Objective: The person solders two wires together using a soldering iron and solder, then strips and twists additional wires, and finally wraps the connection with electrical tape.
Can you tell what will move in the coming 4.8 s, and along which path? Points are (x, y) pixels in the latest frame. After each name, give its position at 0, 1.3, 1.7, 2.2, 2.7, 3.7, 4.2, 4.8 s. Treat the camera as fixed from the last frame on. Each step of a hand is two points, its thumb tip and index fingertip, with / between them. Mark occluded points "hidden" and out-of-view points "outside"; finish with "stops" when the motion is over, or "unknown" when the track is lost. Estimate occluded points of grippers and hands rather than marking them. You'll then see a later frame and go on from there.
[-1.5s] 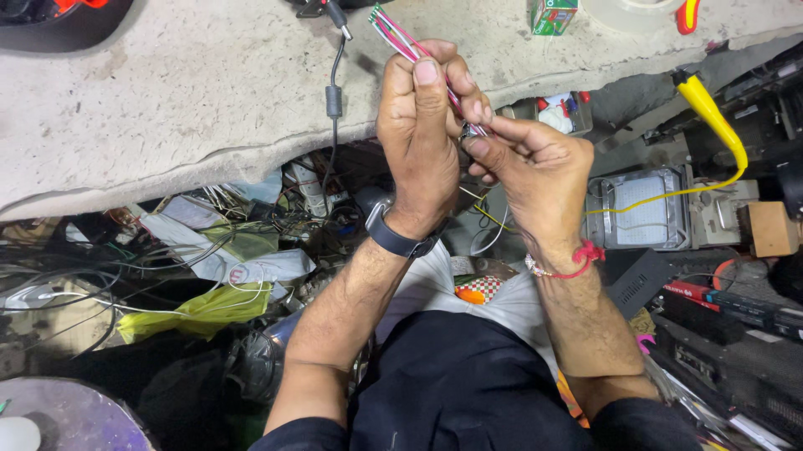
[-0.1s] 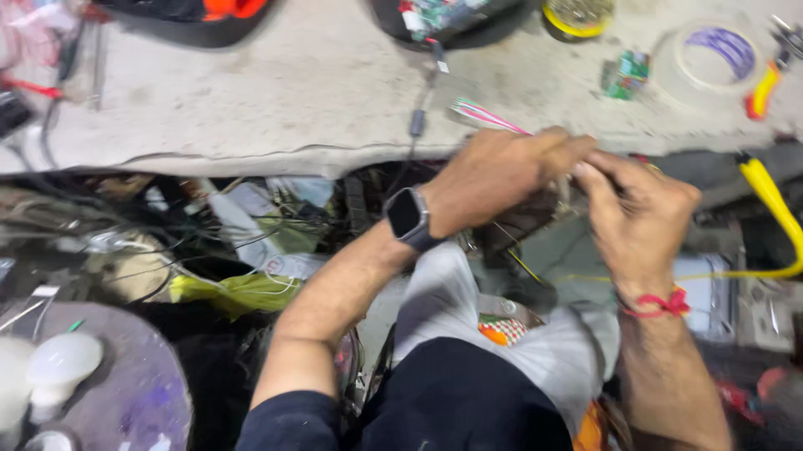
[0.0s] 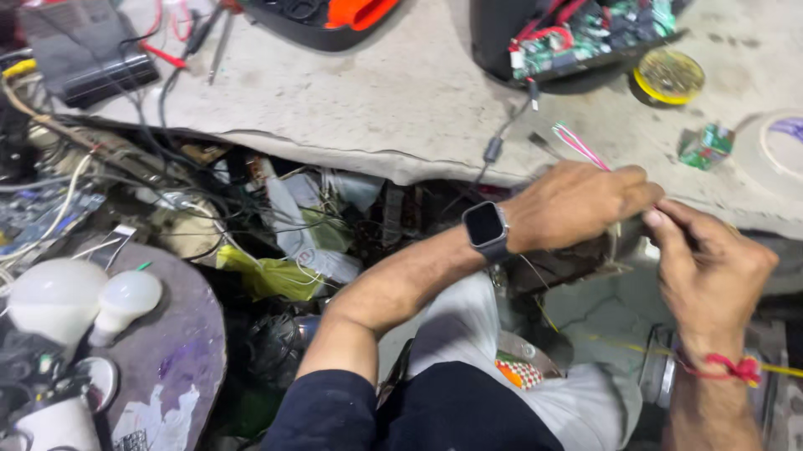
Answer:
pink and white wire bundle with small green board: (605, 168) (622, 194) (622, 201) (633, 195) (625, 166) (650, 184) stops
red and yellow wire cutters: outside outside outside outside hidden hidden hidden (790, 295)
left hand: (628, 209)/(654, 194) (581, 185)/(601, 169) (583, 188)/(583, 178) (607, 201)/(618, 170) (647, 185)/(663, 172) (658, 192)/(651, 181) (658, 197)/(664, 176) (648, 194)/(660, 183)
right hand: (654, 213)/(663, 201) (711, 230)/(718, 219) (701, 235)/(706, 230) (697, 224)/(700, 216) (673, 189)/(678, 180) (739, 215)/(750, 212) (744, 235)/(756, 229) (791, 336)/(740, 298)

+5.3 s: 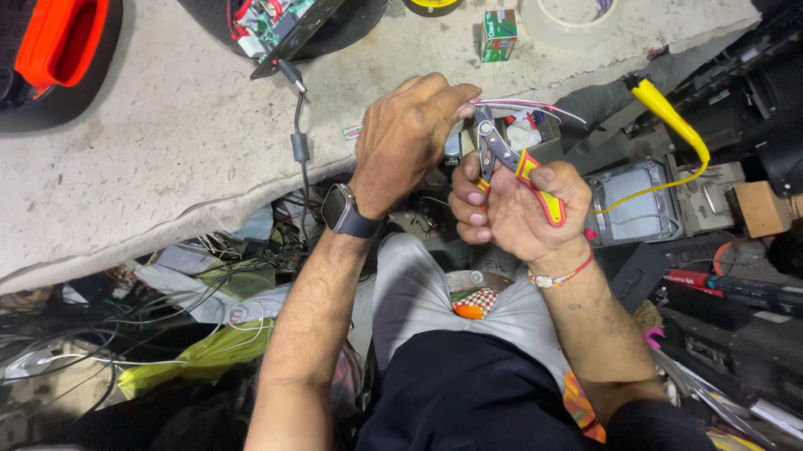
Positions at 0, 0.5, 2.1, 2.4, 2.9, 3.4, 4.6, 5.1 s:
pink and white wire bundle with small green board: (469, 105) (469, 106) (463, 107) (460, 109) (464, 109) (460, 107) (452, 178) (464, 182)
red and yellow wire cutters: (508, 163) (509, 155) outside outside stops
left hand: (467, 112)/(475, 92) (454, 114)/(473, 93) (456, 102)/(459, 45) (457, 102)/(454, 44) (458, 96)/(459, 46) (414, 105)/(399, 49) (439, 157)/(440, 156) (439, 159)/(442, 140)
right hand: (550, 174)/(478, 178) (554, 160)/(485, 174) outside (471, 102)/(480, 95) (505, 104)/(511, 78) (499, 114)/(500, 108) (463, 184)/(452, 191) (475, 196)/(465, 204)

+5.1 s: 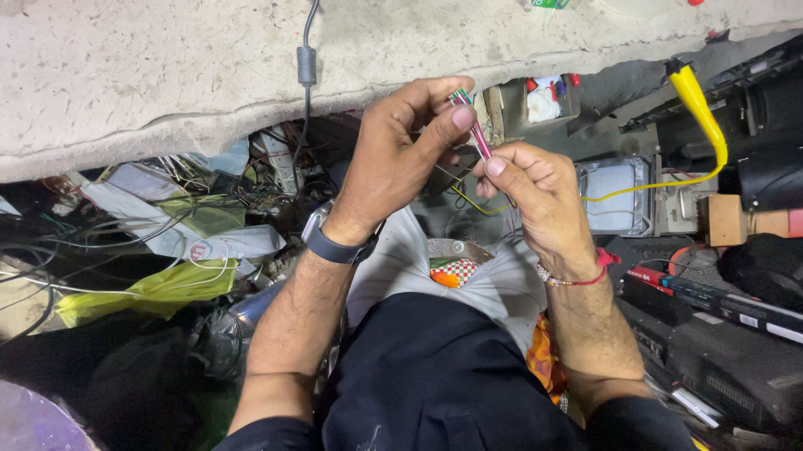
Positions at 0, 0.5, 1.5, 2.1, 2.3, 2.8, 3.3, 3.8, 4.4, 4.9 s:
pink and white wire bundle with small green board: (483, 145) (484, 161) (482, 174) (481, 158) (487, 162) (456, 153) (479, 192) (485, 198) stops
left hand: (465, 114)/(469, 93) (472, 123)/(485, 127) (486, 125)/(499, 124) (469, 82)/(486, 87) (453, 72)/(472, 75) (491, 177)/(488, 143) (469, 201)/(455, 195) (486, 198)/(469, 201) (483, 194)/(476, 198) (485, 197)/(463, 192)
right hand: (491, 164)/(477, 171) (487, 170)/(474, 178) (490, 178)/(471, 185) (490, 183)/(475, 192) (499, 193)/(481, 202) (514, 194)/(508, 200) (509, 196)/(496, 196) (506, 200)/(492, 195) (505, 196)/(496, 196) (493, 197)/(487, 188)

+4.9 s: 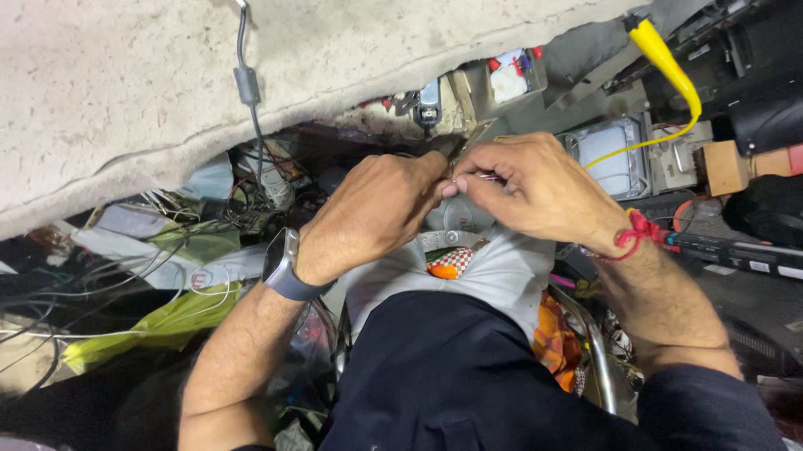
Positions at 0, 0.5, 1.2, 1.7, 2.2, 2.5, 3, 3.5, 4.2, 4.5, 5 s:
pink and white wire bundle with small green board: (454, 183) (450, 143) (446, 112) (428, 74) (415, 58) (409, 47) (411, 47) (407, 47) (404, 28) stops
red and yellow wire cutters: hidden outside outside outside outside (461, 112) (454, 100) (452, 83) (456, 63) stops
left hand: (454, 185)/(432, 183) (441, 153)/(430, 164) (434, 125)/(437, 128) (418, 88)/(420, 85) (408, 70)/(414, 77) (405, 58)/(415, 64) (405, 57)/(412, 68) (403, 49)/(410, 66) (399, 27)/(407, 44) (399, 28)/(407, 44) (400, 34)/(408, 45)
right hand: (462, 183)/(456, 175) outside outside unknown

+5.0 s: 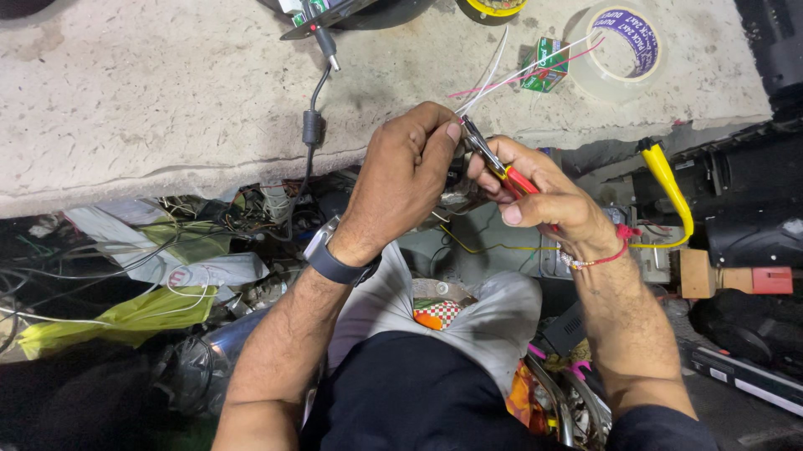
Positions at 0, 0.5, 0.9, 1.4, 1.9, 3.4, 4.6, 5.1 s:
pink and white wire bundle with small green board: (457, 120) (456, 124) (452, 125) (404, 151) (399, 188) (389, 250) (409, 232) (405, 236)
red and yellow wire cutters: (507, 173) (507, 175) (506, 165) outside (694, 49) hidden hidden hidden
pink and white wire offcuts: (514, 71) (514, 71) (514, 71) (514, 71) (514, 71) (92, 35) hidden hidden
left hand: (453, 126)/(456, 134) (451, 130)/(456, 141) (447, 130)/(452, 138) (401, 157)/(412, 162) (393, 194)/(402, 196) (383, 254)/(395, 260) (402, 203)/(404, 193) (428, 269)/(433, 264)
right hand: (515, 219)/(476, 174) (520, 221)/(477, 176) (516, 211)/(475, 168) (730, 43)/outside unknown

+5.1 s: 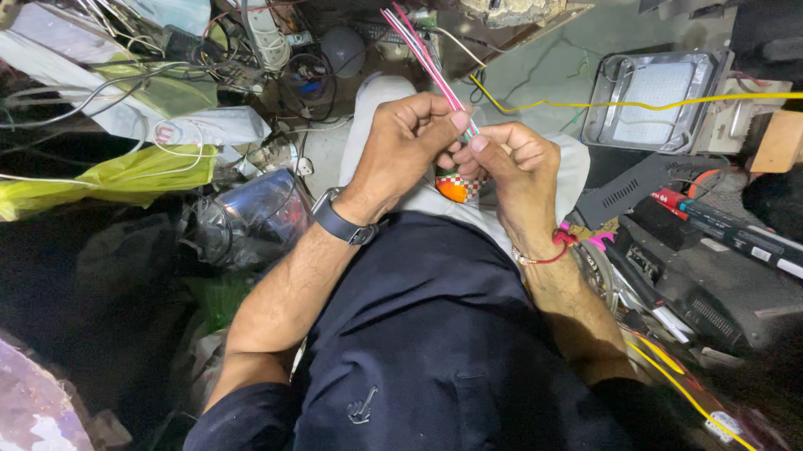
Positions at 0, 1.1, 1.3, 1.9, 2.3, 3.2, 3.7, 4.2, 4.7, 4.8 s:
pink and white wire bundle with small green board: (432, 71) (453, 78) (446, 75) (440, 73) (432, 74) (420, 97) (419, 94) (412, 93) (412, 88) (412, 87)
left hand: (461, 121)/(468, 116) (469, 132)/(475, 124) (473, 135)/(479, 127) (469, 130)/(471, 132) (470, 122)/(474, 126) (473, 122)/(477, 129) (464, 120)/(473, 128) stops
right hand: (478, 139)/(471, 141) (492, 137)/(485, 138) (492, 136)/(487, 139) (480, 140)/(477, 138) (478, 138)/(481, 127) (482, 134)/(490, 125) (477, 130)/(488, 121) (479, 126)/(488, 117) (468, 130)/(480, 125) (471, 132)/(481, 125)

